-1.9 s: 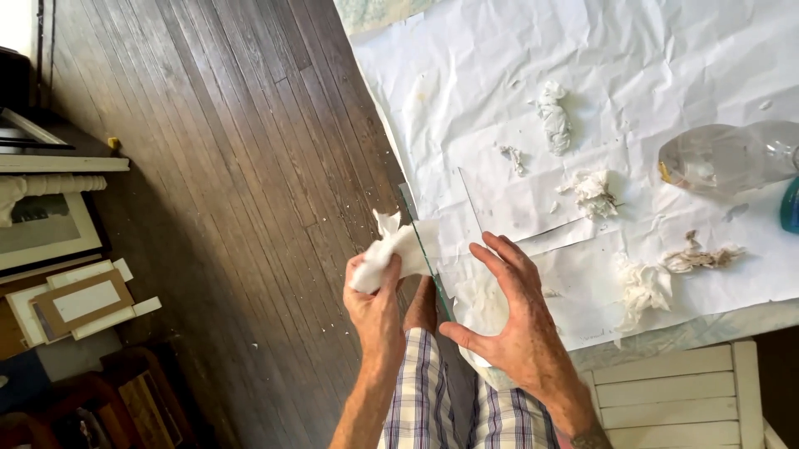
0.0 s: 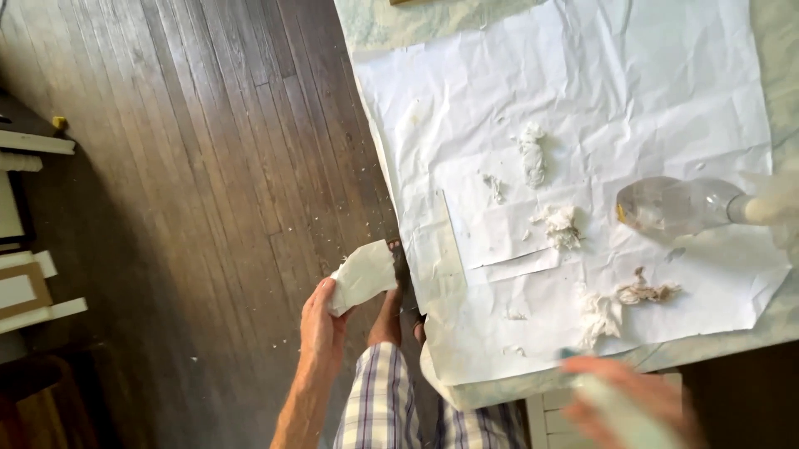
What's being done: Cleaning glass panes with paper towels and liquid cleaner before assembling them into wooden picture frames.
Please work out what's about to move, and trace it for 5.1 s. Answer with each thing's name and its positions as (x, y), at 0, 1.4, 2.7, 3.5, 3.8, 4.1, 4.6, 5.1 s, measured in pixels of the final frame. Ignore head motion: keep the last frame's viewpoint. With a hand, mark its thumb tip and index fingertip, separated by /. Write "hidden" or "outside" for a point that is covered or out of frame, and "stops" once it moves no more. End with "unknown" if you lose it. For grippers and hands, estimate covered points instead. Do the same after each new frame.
clear glass pane: (402, 256) (410, 255) (391, 252) stops
folded white paper towel: (362, 274) (370, 269) (356, 267) (358, 263) (360, 264) (335, 278) (365, 259) (360, 259)
blue glass cleaner spray bottle: (605, 402) (668, 441) (702, 244) stops
damp grayish paper towel wad: (533, 155) (533, 155) (540, 131) (429, 186) (378, 193) (324, 215) (299, 258) (375, 233)
left hand: (334, 277)/(352, 271) (335, 274)/(347, 267) (323, 265)/(336, 262) (328, 266)/(347, 263) (316, 265)/(344, 266) (297, 263)/(340, 259) (272, 262)/(336, 266) (272, 257)/(348, 261)
right hand: (578, 369)/(561, 325) (613, 404)/(608, 373) (548, 152)/(565, 128) (441, 200)/(446, 184) (399, 215)/(395, 207) (345, 241)/(343, 225) (318, 283)/(319, 258) (352, 289)/(351, 271)

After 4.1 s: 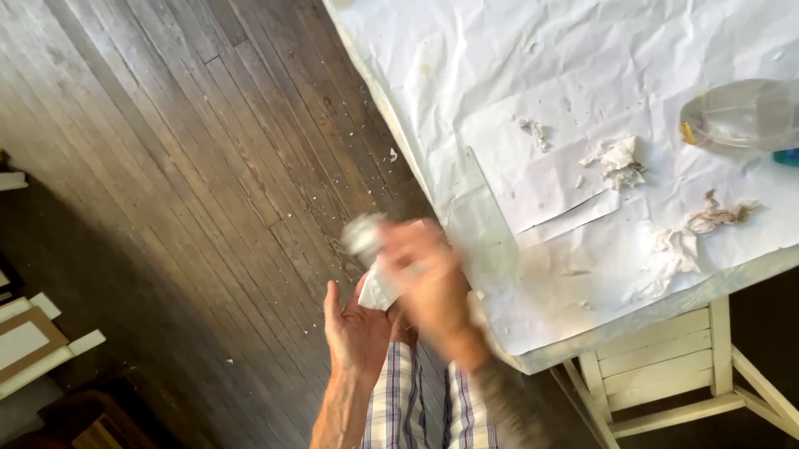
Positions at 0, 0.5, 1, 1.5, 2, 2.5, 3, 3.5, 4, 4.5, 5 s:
clear glass pane: (431, 237) (428, 238) (434, 241) (435, 237) (431, 236) (430, 240) (437, 241) (426, 254) (422, 259) (430, 242) (434, 242)
folded white paper towel: (378, 287) (406, 258) (401, 260) (402, 264) (396, 262) (396, 265) (408, 267) (394, 263) (382, 279) (387, 264) (390, 267)
damp grayish paper towel wad: (365, 234) (343, 290) (417, 233) (476, 187) (434, 286) (408, 286) (452, 239) (459, 241) (455, 239) (463, 214) (449, 240)
left hand: (332, 282)/(377, 264) (305, 290)/(376, 274) (306, 285)/(386, 264) (305, 282)/(377, 258) (308, 280)/(368, 264) (307, 276)/(375, 266) (318, 279)/(387, 265) (348, 289)/(371, 265) (358, 305)/(361, 279) (362, 285)/(365, 266) (374, 298)/(370, 274)
right hand: (387, 250)/(381, 233) (369, 305)/(362, 277) (406, 300)/(400, 281) (489, 196)/(482, 183) (437, 302)/(438, 289) (424, 294)/(419, 277) (461, 252)/(458, 241) (470, 254)/(466, 239) (467, 251)/(463, 235) (470, 223)/(467, 207) (464, 251)/(458, 236)

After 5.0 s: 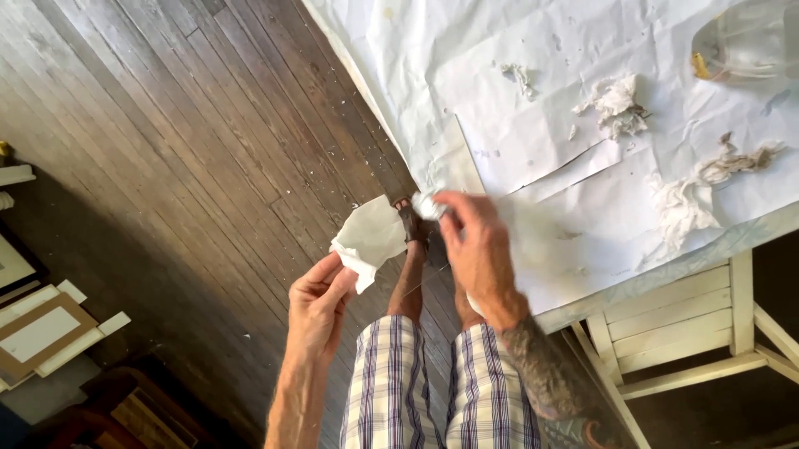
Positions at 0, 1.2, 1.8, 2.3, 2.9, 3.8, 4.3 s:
damp grayish paper towel wad: (428, 206) (429, 215) (441, 203) (430, 236) (425, 267) (657, 18) (657, 18)
crumpled white paper towel wad: (684, 210) (684, 210) (684, 210) (684, 210) (684, 210) (594, 232) (347, 316)
left hand: (352, 271)/(349, 246) (355, 268)/(350, 242) (354, 267)/(348, 241) (352, 267)/(348, 242) (349, 268)/(341, 246) (340, 260)/(348, 241) (336, 258)/(354, 244)
right hand: (445, 218)/(437, 201) (451, 225)/(439, 213) (454, 211)/(443, 193) (440, 247)/(433, 226) (443, 275)/(432, 252) (588, 237)/(599, 208) (371, 317)/(357, 305)

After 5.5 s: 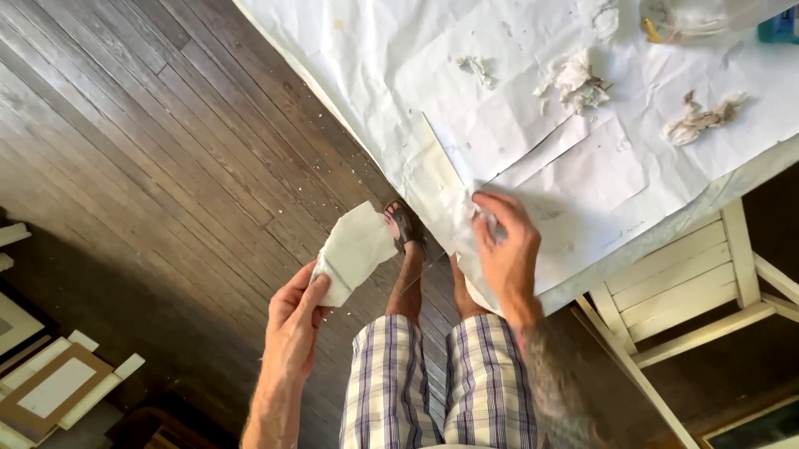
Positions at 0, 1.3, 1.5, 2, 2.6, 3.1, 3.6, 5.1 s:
folded white paper towel: (353, 252) (357, 250) (360, 248) (360, 249) (331, 270) (350, 247) (335, 268) (354, 249)
crumpled white paper towel wad: (472, 212) (383, 181) (396, 146) (360, 153) (300, 195) (400, 155) (331, 230) (407, 212)
left hand: (323, 277)/(338, 255) (334, 297)/(339, 259) (341, 290)/(339, 256) (349, 287)/(339, 258) stops
right hand: (469, 226)/(462, 217) (409, 201)/(386, 188) (407, 178)/(389, 147) (389, 174)/(369, 146) (345, 197)/(323, 182) (400, 182)/(387, 164) (380, 228)/(355, 214) (432, 218)/(418, 198)

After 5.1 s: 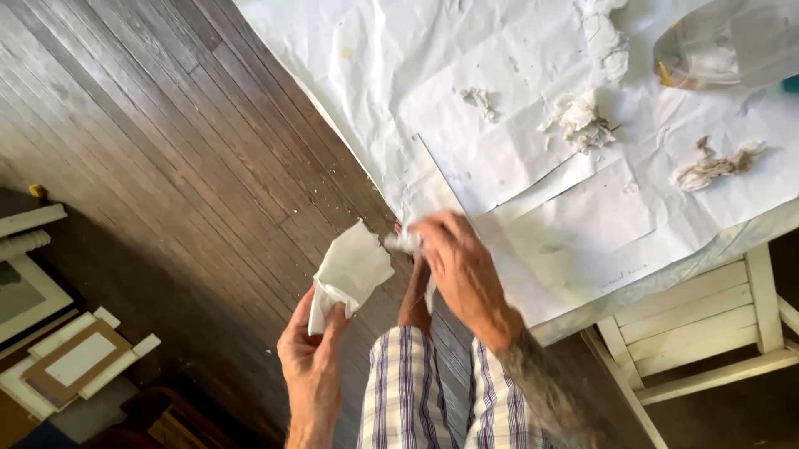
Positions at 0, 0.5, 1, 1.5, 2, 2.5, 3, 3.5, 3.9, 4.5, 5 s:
crumpled white paper towel wad: (404, 241) (413, 257) (416, 256) (411, 240) (409, 257) (429, 245) (439, 217) (413, 245) (417, 240) (415, 241) (426, 236)
right hand: (429, 248)/(416, 228) (433, 251)/(418, 239) (433, 256)/(420, 238) (432, 247)/(420, 236) (427, 245)/(415, 233) (425, 240)/(425, 221) (425, 227)/(426, 222) (423, 231)/(427, 224) (428, 228)/(430, 221) (428, 231)/(431, 226) (427, 241)/(414, 235)

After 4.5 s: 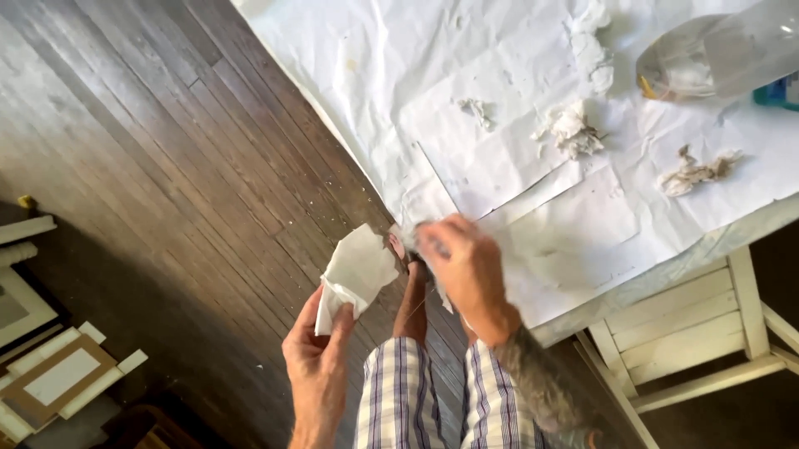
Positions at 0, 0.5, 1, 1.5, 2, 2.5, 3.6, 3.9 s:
crumpled white paper towel wad: (415, 239) (426, 233) (453, 226) (445, 211) (434, 187) (498, 238) (368, 202) (426, 186)
left hand: (348, 304)/(340, 277) (342, 300)/(332, 275) (344, 303)/(337, 276) (347, 304)/(339, 276) (348, 305)/(338, 276) (345, 303)/(338, 277) (300, 304)/(332, 269) (304, 305)/(331, 270)
right hand: (427, 229)/(430, 225) (426, 239)/(413, 232) (456, 219)/(449, 201) (453, 209)/(445, 193) (443, 190)/(434, 176) (501, 251)/(498, 230) (384, 234)/(370, 207) (429, 195)/(420, 179)

